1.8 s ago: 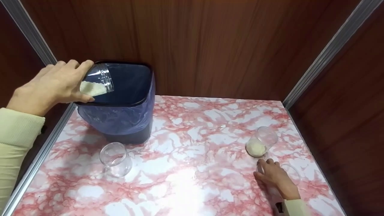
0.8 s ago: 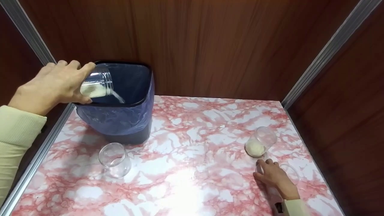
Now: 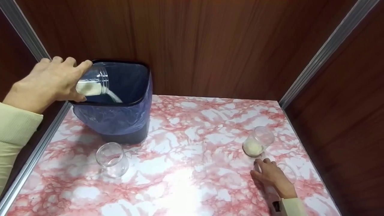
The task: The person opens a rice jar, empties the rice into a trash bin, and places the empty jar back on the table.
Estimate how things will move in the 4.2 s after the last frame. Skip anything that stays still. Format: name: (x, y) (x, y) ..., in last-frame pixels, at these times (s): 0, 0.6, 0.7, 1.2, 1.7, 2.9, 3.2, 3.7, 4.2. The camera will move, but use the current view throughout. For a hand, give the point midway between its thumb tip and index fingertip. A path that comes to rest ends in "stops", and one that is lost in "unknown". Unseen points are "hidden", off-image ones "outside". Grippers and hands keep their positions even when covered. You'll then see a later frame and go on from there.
clear plastic rice jar: (88, 80) (88, 81) (88, 81) (90, 81) (92, 80) (89, 79) (86, 75) (90, 77) (86, 72)
left hand: (91, 81) (90, 80) (89, 80) (91, 81) (92, 80) (108, 83) (104, 79) (91, 74) (87, 73)

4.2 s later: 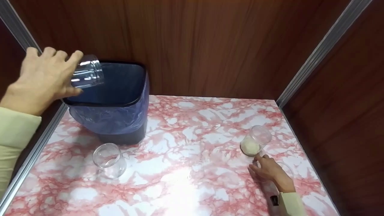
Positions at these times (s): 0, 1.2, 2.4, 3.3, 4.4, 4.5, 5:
clear plastic rice jar: (81, 73) (96, 80) (128, 133) (138, 158) (142, 161) stops
left hand: (82, 73) (99, 83) (134, 133) (142, 156) (143, 160) (143, 160) (140, 158)
right hand: (255, 163) (259, 160) (277, 139) (261, 129) (253, 128) stops

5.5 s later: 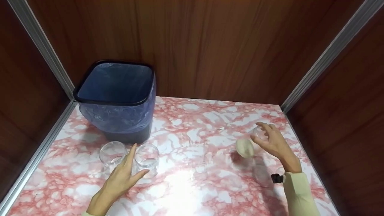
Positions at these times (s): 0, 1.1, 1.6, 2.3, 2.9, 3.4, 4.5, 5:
clear plastic rice jar: (251, 143) (219, 150) (211, 162) (204, 170) (202, 175) (204, 173) (203, 175) (192, 160)
clear plastic jar lid: (261, 134) (231, 138) (217, 156) (212, 162) (209, 171) (212, 161) (219, 164) (232, 146)
left hand: (145, 155) (203, 154) (216, 161) (206, 168) (205, 174) (210, 170) (210, 173) (196, 160)
right hand: (256, 128) (224, 135) (206, 152) (209, 153) (207, 172) (205, 153) (216, 159) (228, 142)

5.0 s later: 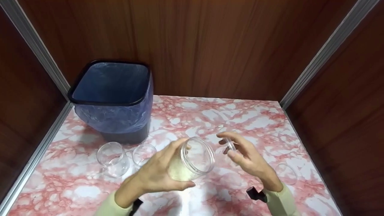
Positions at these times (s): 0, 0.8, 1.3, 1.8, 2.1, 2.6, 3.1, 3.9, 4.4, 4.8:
clear plastic rice jar: (190, 160) (162, 131) (147, 119) (137, 112) (131, 108) (114, 92) (105, 84) (99, 82) (97, 82) (94, 81)
clear plastic jar lid: (230, 145) (248, 136) (257, 142) (261, 146) (263, 147) hidden hidden hidden hidden hidden
left hand: (193, 160) (167, 132) (152, 121) (142, 113) (133, 109) (118, 92) (108, 86) (104, 83) (101, 83) (97, 84)
right hand: (226, 141) (241, 131) (250, 137) (256, 141) (258, 144) stops

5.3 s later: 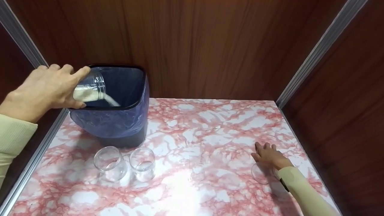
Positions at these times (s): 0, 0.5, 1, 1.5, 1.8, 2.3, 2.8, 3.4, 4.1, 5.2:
clear plastic rice jar: (86, 86) (89, 85) (90, 86) (92, 86) (93, 87) (97, 86) (88, 84) (91, 84) (87, 85) (92, 84)
left hand: (90, 87) (92, 86) (93, 85) (95, 86) (95, 86) (99, 82) (108, 87) (112, 89) (108, 89) (95, 81)

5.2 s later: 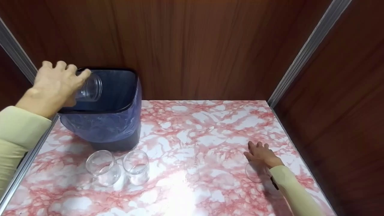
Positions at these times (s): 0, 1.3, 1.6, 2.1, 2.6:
clear plastic rice jar: (82, 88) (83, 86) (91, 94) (118, 111) (143, 123)
left hand: (85, 84) (86, 86) (92, 90) (120, 107) (146, 124)
right hand: (249, 146) (249, 149) (249, 141) (248, 138) (247, 136)

